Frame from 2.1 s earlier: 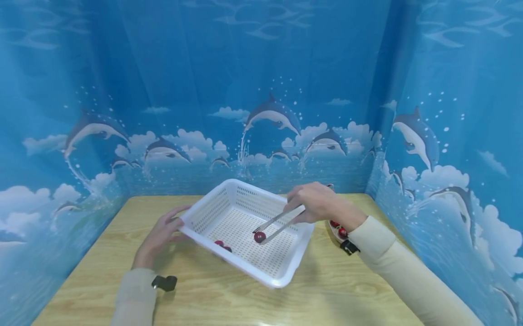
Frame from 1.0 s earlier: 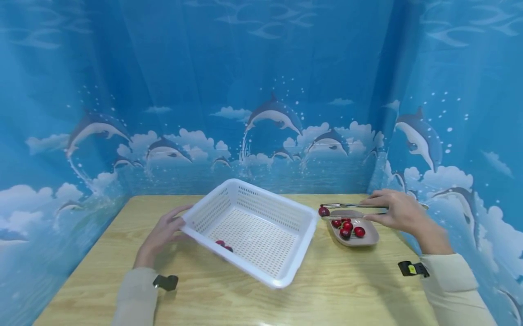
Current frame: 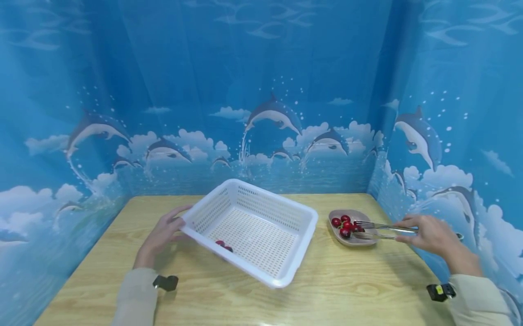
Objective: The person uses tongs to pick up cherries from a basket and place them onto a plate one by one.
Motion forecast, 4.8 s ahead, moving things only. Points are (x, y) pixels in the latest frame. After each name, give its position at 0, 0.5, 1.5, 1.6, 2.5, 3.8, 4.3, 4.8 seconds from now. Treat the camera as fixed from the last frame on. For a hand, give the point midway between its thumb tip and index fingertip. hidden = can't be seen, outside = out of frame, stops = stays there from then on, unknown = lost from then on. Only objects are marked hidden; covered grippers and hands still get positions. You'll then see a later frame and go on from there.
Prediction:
metal tongs: (395, 233) (394, 234) (392, 233) (392, 232) (338, 206) (253, 210) (239, 215) (233, 222)
right hand: (393, 234) (392, 236) (391, 236) (391, 234) (335, 209) (251, 213) (240, 215) (234, 221)

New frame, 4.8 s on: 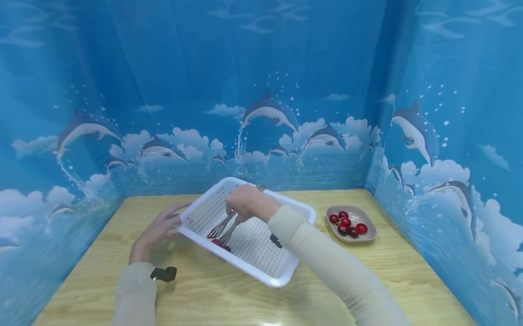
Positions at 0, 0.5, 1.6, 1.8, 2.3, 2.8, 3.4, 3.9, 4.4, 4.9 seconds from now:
metal tongs: (230, 221) (229, 221) (246, 202) (251, 200) (260, 199) (273, 201) (293, 198) (310, 198) (335, 199) (360, 203)
dark red cherry: (217, 242) (215, 239) (219, 216) (223, 213) (228, 212) (239, 211) (258, 206) (274, 205) (298, 202) (321, 204)
right hand: (231, 221) (230, 221) (248, 204) (252, 203) (259, 202) (271, 204) (292, 201) (308, 202) (333, 203) (358, 206)

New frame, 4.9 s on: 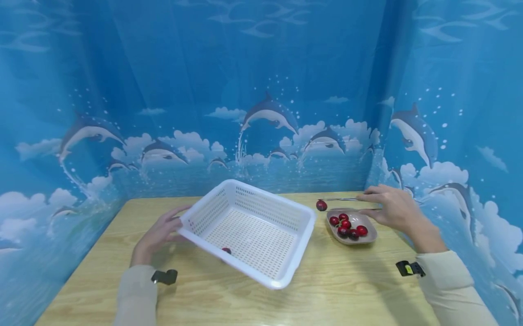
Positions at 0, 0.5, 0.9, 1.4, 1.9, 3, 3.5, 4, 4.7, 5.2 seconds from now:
metal tongs: (360, 205) (377, 208) (387, 215) (390, 220) (388, 216) (309, 199) (278, 205) (257, 217) (246, 227) (240, 230)
dark red cherry: (321, 206) (339, 208) (350, 214) (354, 222) stops
right hand: (358, 207) (375, 210) (383, 218) (387, 223) (384, 219) (309, 202) (273, 209) (259, 219) (249, 228) (243, 230)

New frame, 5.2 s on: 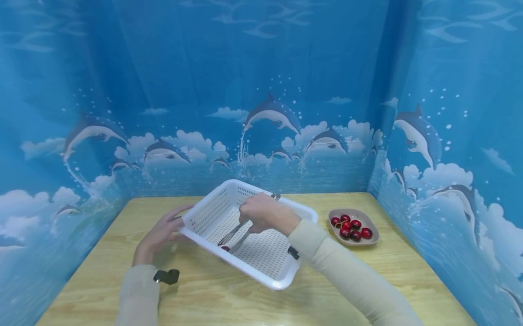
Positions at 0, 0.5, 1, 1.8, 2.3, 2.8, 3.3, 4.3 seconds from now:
metal tongs: (241, 230) (240, 228) (234, 229) (245, 218) (270, 211) (289, 211) (300, 214) (338, 208)
dark red cherry: (225, 248) (222, 246) (221, 246) (226, 234) (240, 223) (254, 218) (262, 216) (294, 204)
right hand: (244, 230) (244, 227) (241, 229) (248, 219) (270, 213) (288, 213) (298, 217) (334, 211)

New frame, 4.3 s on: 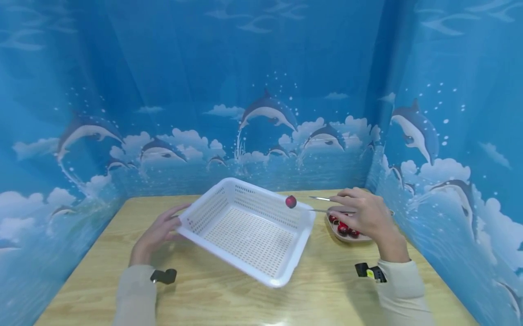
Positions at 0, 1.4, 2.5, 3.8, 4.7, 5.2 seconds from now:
metal tongs: (335, 206) (386, 216) (393, 220) (355, 243) (344, 252) (344, 253)
dark red cherry: (291, 202) (349, 207) (351, 216) stops
right hand: (331, 208) (384, 217) (388, 221) (351, 242) (341, 252) (341, 253)

